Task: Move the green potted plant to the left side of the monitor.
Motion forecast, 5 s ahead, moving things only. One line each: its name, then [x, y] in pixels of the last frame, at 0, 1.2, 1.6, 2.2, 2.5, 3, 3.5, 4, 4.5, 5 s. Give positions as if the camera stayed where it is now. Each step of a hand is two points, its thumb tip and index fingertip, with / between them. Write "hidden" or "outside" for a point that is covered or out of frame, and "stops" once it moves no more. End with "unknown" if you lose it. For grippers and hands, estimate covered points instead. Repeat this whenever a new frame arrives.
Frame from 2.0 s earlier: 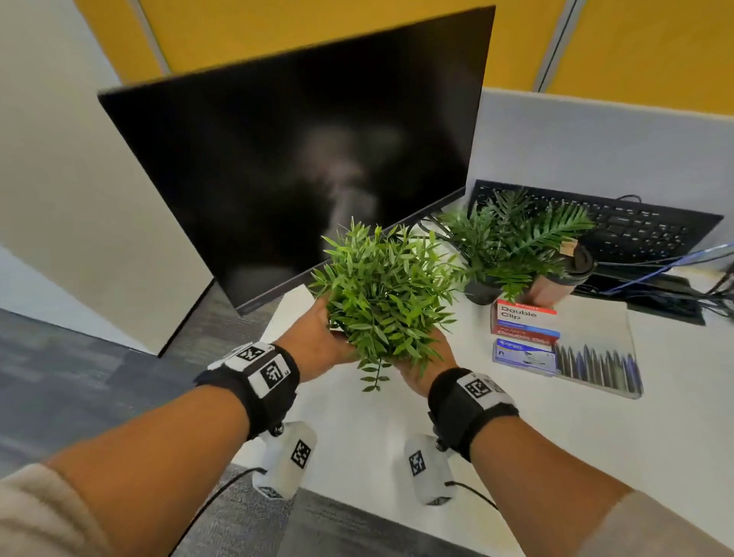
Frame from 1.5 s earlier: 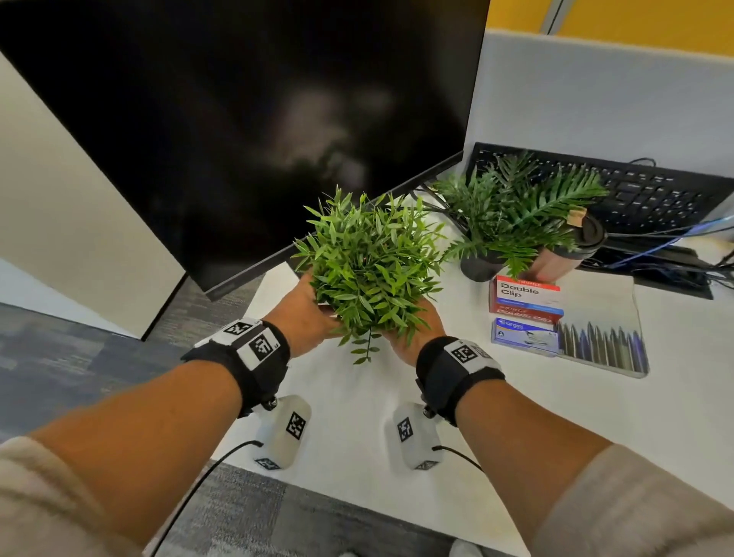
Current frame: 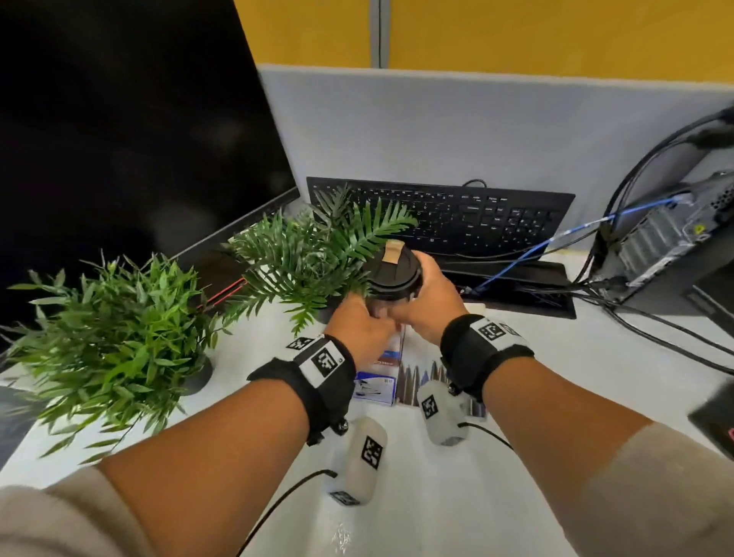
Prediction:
cup with black lid: [391, 281] outside outside [51, 401] [61, 398] stops
dark-green potted fern: [315, 262] [315, 262] [315, 262] [315, 262] [315, 262] [315, 262] [315, 262] [320, 261] [303, 262] outside
left hand: [392, 318]/[386, 311] outside/[43, 536] outside [10, 467]/[30, 391] [25, 493]/[45, 429] [185, 513]/[226, 478] [317, 334]/[301, 324] [318, 308]/[305, 300] [320, 374]/[278, 341] outside
right hand: [379, 313]/[400, 257] outside/[78, 527] outside [40, 443]/[97, 395] [67, 444]/[103, 411] [252, 427]/[241, 432] [358, 323]/[370, 302] [321, 312]/[321, 296] [301, 323]/[294, 321] outside

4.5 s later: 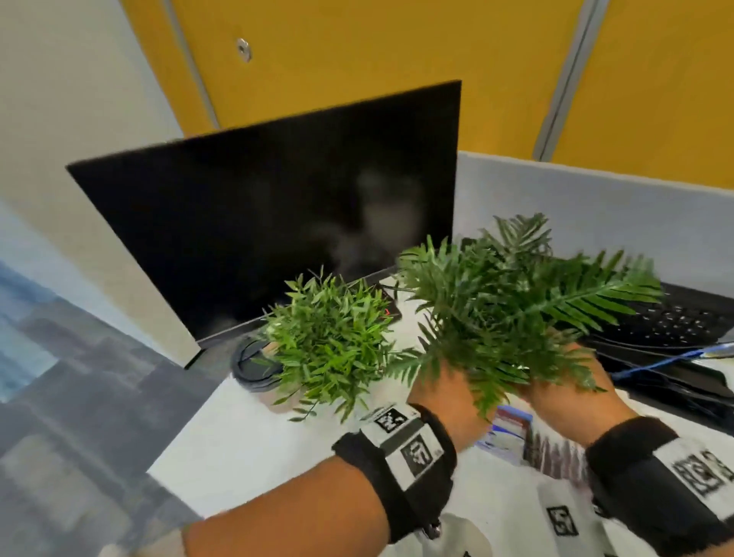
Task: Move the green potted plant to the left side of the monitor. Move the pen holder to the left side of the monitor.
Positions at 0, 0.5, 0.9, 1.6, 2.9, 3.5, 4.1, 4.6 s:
dark-green potted fern: [510, 316] [255, 430] [147, 431] [199, 421] [193, 412] stops
flat translucent pen case: [556, 448] [556, 448] [556, 448] [556, 448] [556, 448] [583, 429] [648, 452] [417, 527]
left hand: [514, 412]/[465, 373] [227, 515]/[249, 504] [129, 497]/[117, 516] [159, 496]/[166, 489] [515, 494]/[515, 470] [584, 458]/[556, 444] [623, 450]/[637, 439] outside
right hand: [490, 364]/[482, 360] [220, 526]/[251, 480] [131, 494]/[163, 462] [186, 488]/[206, 459] [544, 489]/[540, 485] [604, 455]/[621, 462] [679, 439]/[658, 427] [452, 480]/[454, 445]

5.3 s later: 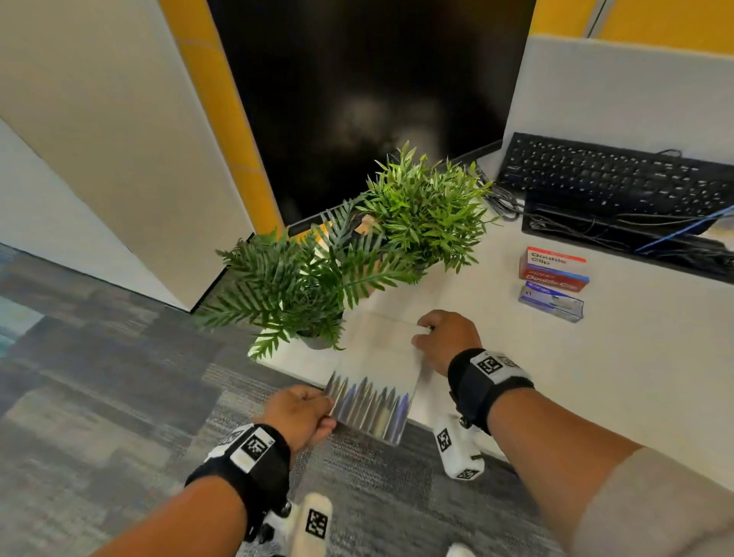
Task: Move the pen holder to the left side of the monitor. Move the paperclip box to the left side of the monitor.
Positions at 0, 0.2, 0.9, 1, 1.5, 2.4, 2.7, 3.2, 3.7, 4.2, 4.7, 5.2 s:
flat translucent pen case: [376, 377] [376, 375] [392, 343] [392, 343] [392, 343] [392, 343] [383, 356] [372, 376] [383, 361] [377, 364] [372, 367] [366, 370]
Double Clip box: [554, 269] [554, 269] [554, 269] [554, 269] [555, 266] [527, 270] [441, 317] [392, 329] stops
small blue staple box: [550, 302] [550, 302] [550, 302] [550, 302] [550, 302] [550, 302] [550, 302] [550, 302] [550, 302] [548, 296] [547, 295] [522, 297]
left hand: [329, 400]/[329, 404] [330, 398]/[334, 399] [387, 388]/[383, 396] [446, 366]/[444, 372] [527, 299]/[513, 286] [501, 323]/[486, 293] [432, 414]/[398, 382] [397, 438]/[385, 390] [435, 408]/[423, 390] [515, 318]/[505, 301] [504, 321]/[504, 305] [504, 348]/[492, 337]
right hand: [419, 335]/[421, 322] [417, 348]/[413, 338] [474, 327]/[466, 315] [503, 320]/[492, 310] [593, 273]/[582, 255] [550, 286]/[553, 257] [468, 338]/[464, 306] [411, 351]/[409, 324] [467, 316]/[467, 300] [561, 310]/[552, 302] [568, 309]/[550, 299] [537, 316]/[523, 299]

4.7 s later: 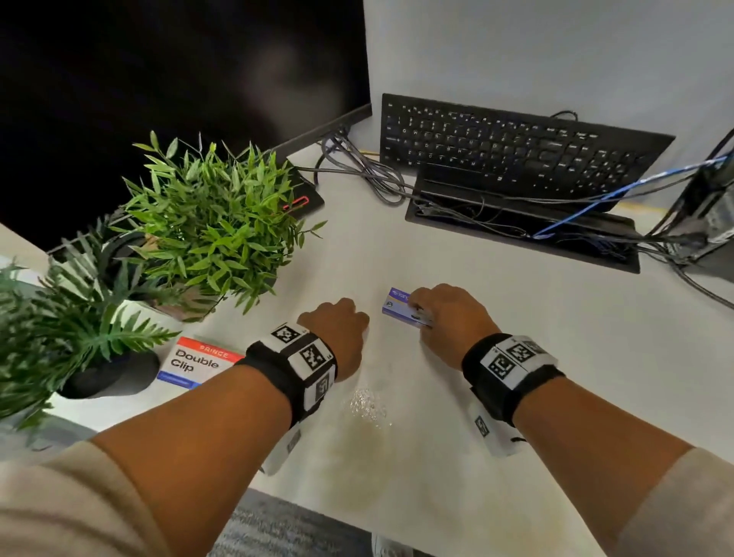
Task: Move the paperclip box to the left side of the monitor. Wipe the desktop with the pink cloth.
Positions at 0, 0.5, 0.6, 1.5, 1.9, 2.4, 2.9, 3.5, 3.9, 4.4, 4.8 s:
flat translucent pen case: [156, 431] [152, 434] [152, 434] [194, 425] [205, 406] [257, 368] [257, 368] hidden hidden hidden hidden
small blue staple box: [408, 308] [349, 328] [307, 346] [138, 449] [127, 458] [127, 458] hidden hidden hidden hidden hidden
pink cloth: outside outside outside outside outside outside outside outside [686, 541] [679, 405] [641, 534]
left hand: [350, 346]/[361, 320] [306, 404]/[304, 383] [257, 449]/[254, 426] [138, 553]/[160, 486] [155, 543]/[172, 486] [347, 522]/[371, 430] [618, 537]/[626, 453] [667, 465]/[690, 426] [643, 432]/[690, 417] [550, 370]/[593, 350] [530, 355]/[572, 330]
right hand: [432, 323]/[415, 310] [368, 349]/[356, 326] [327, 370]/[316, 344] [177, 458]/[168, 444] [181, 465]/[187, 427] [373, 470]/[382, 417] [645, 505]/[647, 464] outside outside/[696, 542] [684, 419]/[681, 385] outside

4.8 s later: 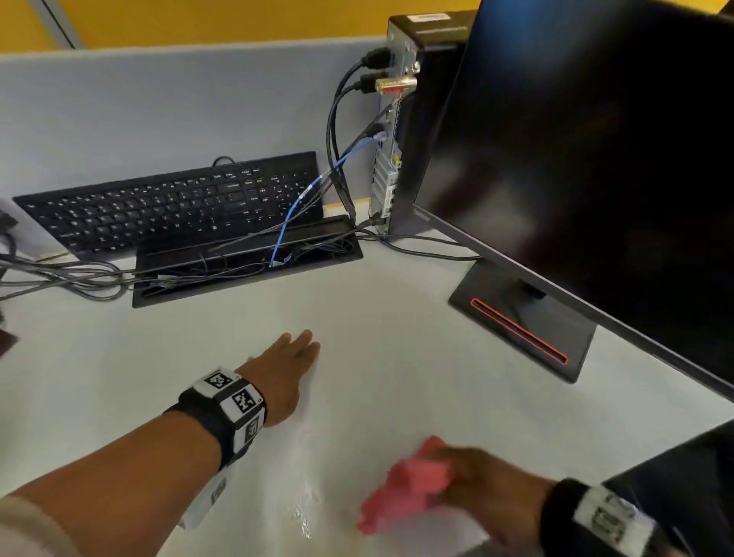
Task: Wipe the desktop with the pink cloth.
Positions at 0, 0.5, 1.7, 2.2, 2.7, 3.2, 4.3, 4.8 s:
pink cloth: [406, 485] [347, 350] [392, 392] [262, 336] [407, 287] [194, 404] [146, 417] [196, 295]
left hand: [284, 384]/[315, 338] [280, 375]/[303, 326] [257, 385]/[291, 337] [180, 411]/[210, 355] [174, 421]/[200, 366] [115, 425]/[141, 398] [106, 486]/[128, 436] [89, 486]/[104, 432]
right hand: [422, 498]/[425, 490] [341, 375]/[330, 347] [383, 371]/[383, 394] [245, 374]/[241, 348] [412, 277]/[408, 299] [208, 434]/[185, 413] [161, 454]/[126, 445] [188, 290]/[204, 308]

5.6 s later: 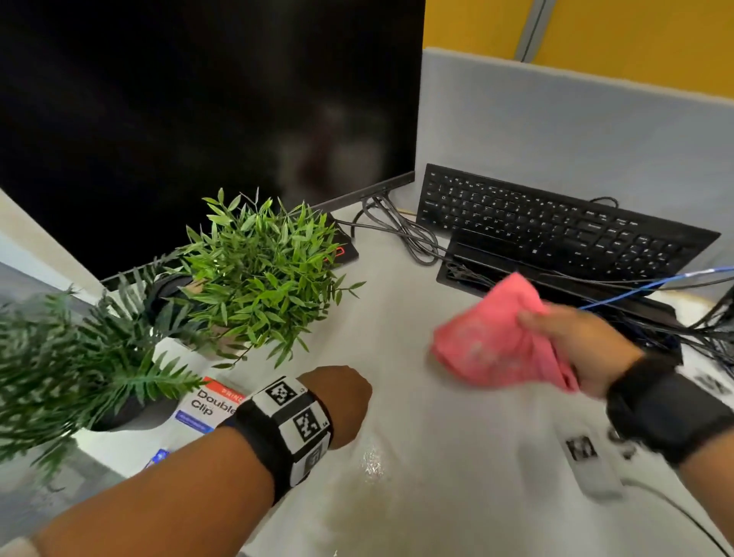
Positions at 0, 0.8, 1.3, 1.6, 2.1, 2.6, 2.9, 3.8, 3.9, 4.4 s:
pink cloth: [502, 340] [442, 466] [306, 515] outside [390, 521] [535, 532] [481, 541] outside outside [504, 464]
left hand: [342, 405]/[352, 393] [340, 406]/[348, 396] [331, 403]/[345, 389] [338, 432]/[353, 411] [345, 449]/[361, 430] [378, 471]/[398, 453] [397, 492]/[423, 471] [439, 495]/[458, 486] [437, 489]/[456, 479] [403, 458]/[423, 446]
right hand: [508, 323]/[502, 342] [435, 460]/[450, 469] outside/[281, 515] outside outside/[369, 510] [547, 519]/[543, 534] outside/[440, 531] outside outside [501, 462]/[500, 477]

